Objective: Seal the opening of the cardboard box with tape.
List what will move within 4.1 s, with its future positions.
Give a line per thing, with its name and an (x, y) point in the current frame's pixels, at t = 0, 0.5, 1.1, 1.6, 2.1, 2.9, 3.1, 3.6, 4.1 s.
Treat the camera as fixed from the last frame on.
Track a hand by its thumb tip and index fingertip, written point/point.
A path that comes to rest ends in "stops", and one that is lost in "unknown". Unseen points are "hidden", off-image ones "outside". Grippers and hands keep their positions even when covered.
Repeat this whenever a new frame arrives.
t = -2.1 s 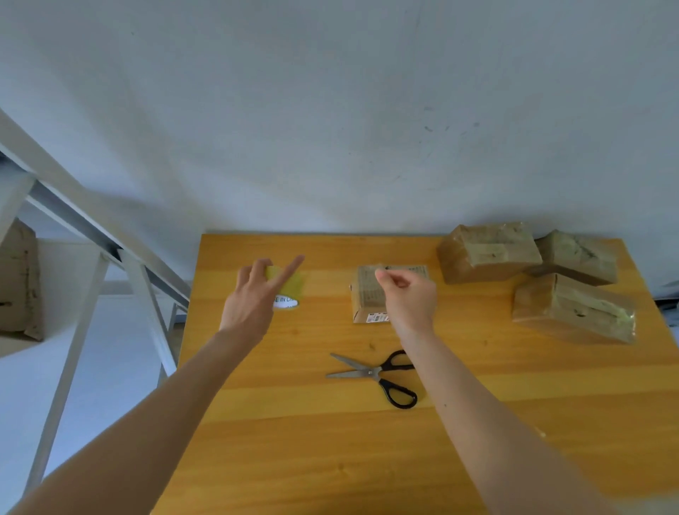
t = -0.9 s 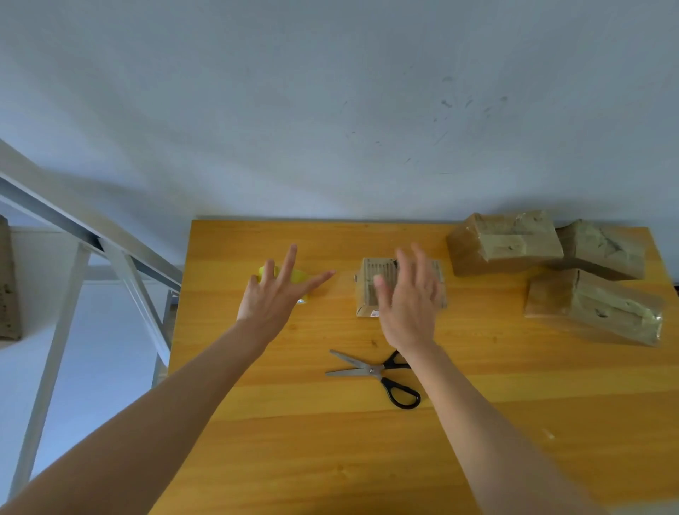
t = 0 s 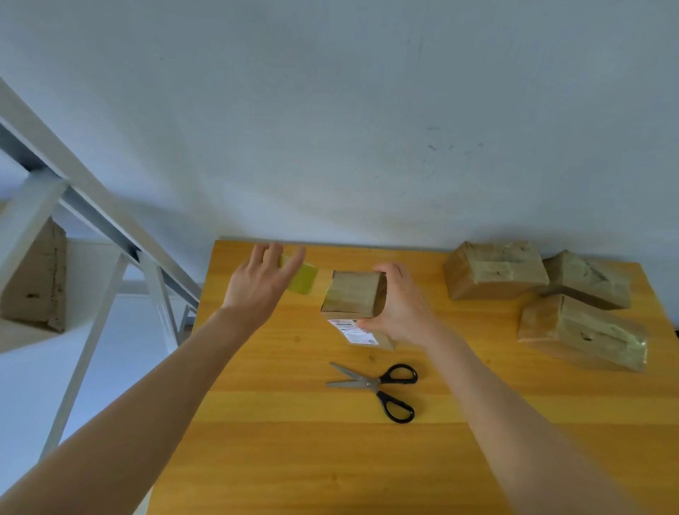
yellow tape roll: (298, 278) (319, 295) (327, 313) (336, 306) (348, 288) (330, 295) (332, 300) (339, 304) (339, 294)
small cardboard box with labels: (359, 308) (377, 317) (374, 314) (381, 319) (364, 314) (390, 321) (391, 322) (391, 320) (379, 311)
left hand: (246, 301)/(289, 254) (289, 299)/(340, 263) (303, 312)/(345, 281) (303, 335)/(327, 277) (318, 288)/(338, 260) (281, 325)/(322, 282) (286, 331)/(325, 286) (306, 312)/(341, 274) (304, 293)/(339, 243)
right hand: (355, 320)/(373, 264) (379, 339)/(397, 289) (379, 329)/(399, 260) (381, 330)/(370, 273) (373, 339)/(384, 280) (404, 352)/(420, 301) (407, 354)/(423, 302) (373, 344)/(395, 275) (361, 332)/(367, 273)

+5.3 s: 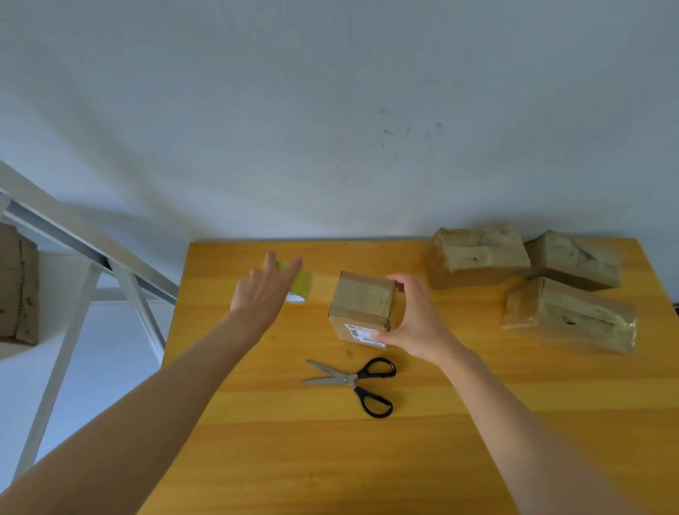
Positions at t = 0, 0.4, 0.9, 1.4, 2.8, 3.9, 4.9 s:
yellow tape roll: (295, 285) (311, 294) (312, 278) (333, 287) (324, 273) (327, 271) (305, 299)
small cardboard box with labels: (362, 308) (369, 313) (331, 302) (350, 313) (361, 311) stops
black-handled scissors: (351, 380) (351, 380) (351, 380) (351, 380) (390, 379) (390, 339) (359, 370)
left hand: (261, 291)/(293, 249) (279, 302)/(311, 257) (279, 289)/(302, 249) (286, 302)/(341, 254) (370, 303)/(372, 285) (353, 291)/(354, 283) (304, 266)/(309, 265)
right hand: (368, 336)/(385, 277) (363, 342)/(380, 259) (342, 327)/(354, 275) (357, 338)/(377, 286) (376, 383)/(383, 395) (376, 334)/(393, 375) (342, 392)/(375, 383)

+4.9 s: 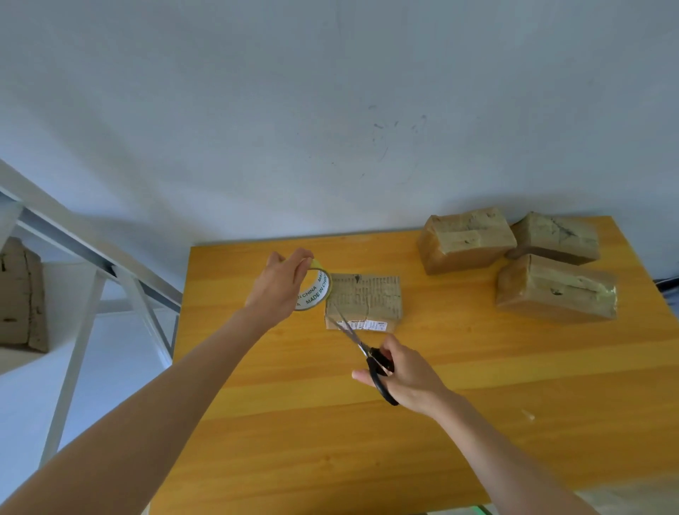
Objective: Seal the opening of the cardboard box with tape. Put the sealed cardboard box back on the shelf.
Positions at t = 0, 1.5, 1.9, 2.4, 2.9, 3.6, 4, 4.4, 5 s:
yellow tape roll: (310, 288) (291, 325) stops
small cardboard box with labels: (364, 302) (364, 302) (364, 288) (363, 292) (397, 293) (477, 286) (488, 285) stops
black-handled scissors: (366, 351) (356, 368) stops
left hand: (307, 257)/(310, 256) (280, 319)/(269, 292) (358, 300)/(352, 281) (358, 302)/(349, 272) (390, 329)/(387, 298) (483, 324)/(475, 285) (500, 310)/(480, 270) (417, 382)/(399, 300) outside
right hand: (351, 372)/(381, 363) (384, 300)/(395, 274) (386, 289)/(392, 269) (380, 286)/(391, 259) (423, 334)/(402, 292) (497, 324)/(495, 277) (501, 309)/(512, 270) (453, 343)/(464, 295) outside

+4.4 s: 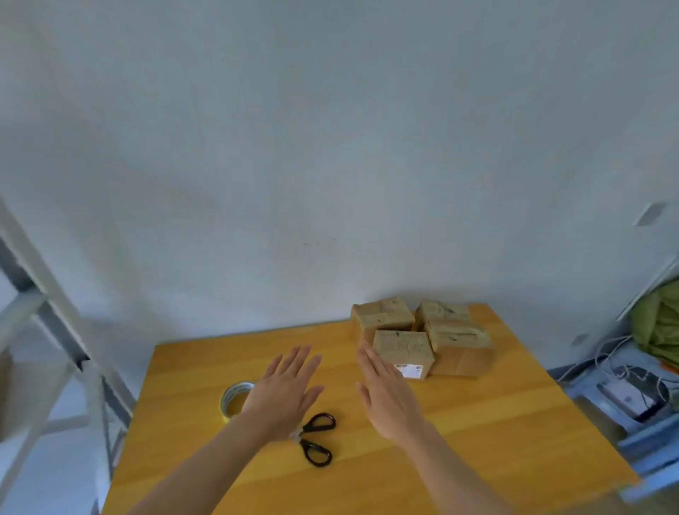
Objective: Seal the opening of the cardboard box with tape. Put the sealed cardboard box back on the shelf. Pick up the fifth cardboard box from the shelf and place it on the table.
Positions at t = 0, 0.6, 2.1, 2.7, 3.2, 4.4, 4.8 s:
left hand: (322, 382)/(319, 347) outside outside outside outside unknown
right hand: (357, 373)/(360, 338) outside outside outside outside unknown

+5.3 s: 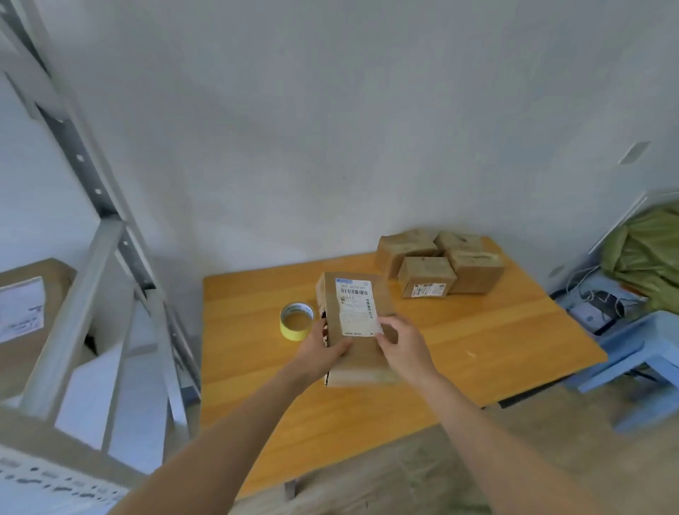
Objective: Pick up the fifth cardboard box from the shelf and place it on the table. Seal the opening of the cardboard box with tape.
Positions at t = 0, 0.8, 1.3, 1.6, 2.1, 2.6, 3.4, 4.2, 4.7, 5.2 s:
larger cardboard box with white label and torn seam: (356, 327) (345, 267) (336, 270) (342, 271) (341, 274) (337, 266) (330, 263) stops
left hand: (351, 335)/(334, 314) (348, 274)/(327, 273) (319, 265)/(301, 256) (299, 269)/(308, 245) (309, 268)/(301, 254) (305, 250)/(296, 238) (312, 263)/(304, 252) (299, 301)/(293, 295) (289, 324)/(278, 325) (297, 322)/(282, 310)
right hand: (376, 332)/(374, 320) (363, 267)/(357, 259) (353, 279)/(352, 263) (346, 308)/(355, 280) (340, 304)/(365, 281) (363, 270)/(373, 257) (350, 253)/(362, 237) (344, 282)/(339, 281) (310, 309)/(314, 306) (304, 314)/(297, 301)

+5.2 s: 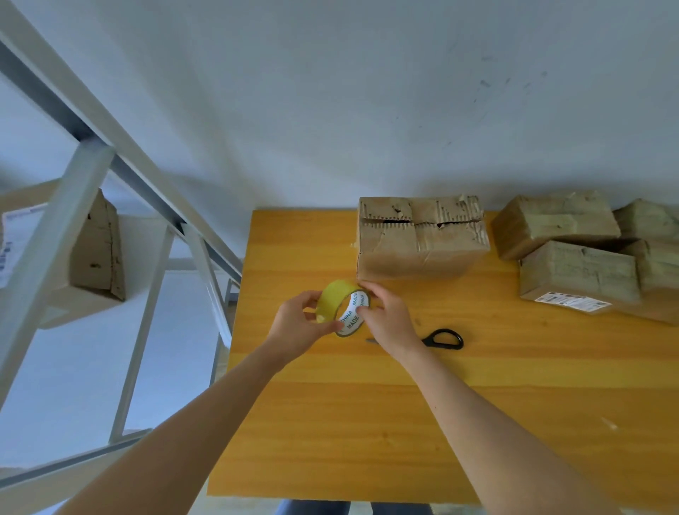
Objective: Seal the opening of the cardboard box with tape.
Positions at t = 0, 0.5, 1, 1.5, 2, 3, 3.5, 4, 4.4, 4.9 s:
yellow tape roll: (343, 308) (333, 298) (339, 291) (333, 288) (347, 259) (314, 221) (332, 217) (340, 215) (340, 219) (340, 226)
left hand: (345, 323)/(330, 296) (339, 327)/(322, 300) (343, 291)/(325, 303) (339, 280)/(318, 287) (330, 266)/(333, 235) (288, 221)/(308, 182) (289, 220)/(351, 184) (308, 210)/(372, 190) (310, 213)/(368, 202) (305, 228)/(374, 207)
right hand: (359, 307)/(355, 281) (350, 284)/(353, 278) (372, 270)/(363, 273) (358, 265)/(372, 253) (397, 244)/(402, 245) (477, 201)/(482, 202) (500, 207)/(505, 206) (498, 211)/(497, 209) (490, 216)/(484, 215) (477, 219)/(494, 219)

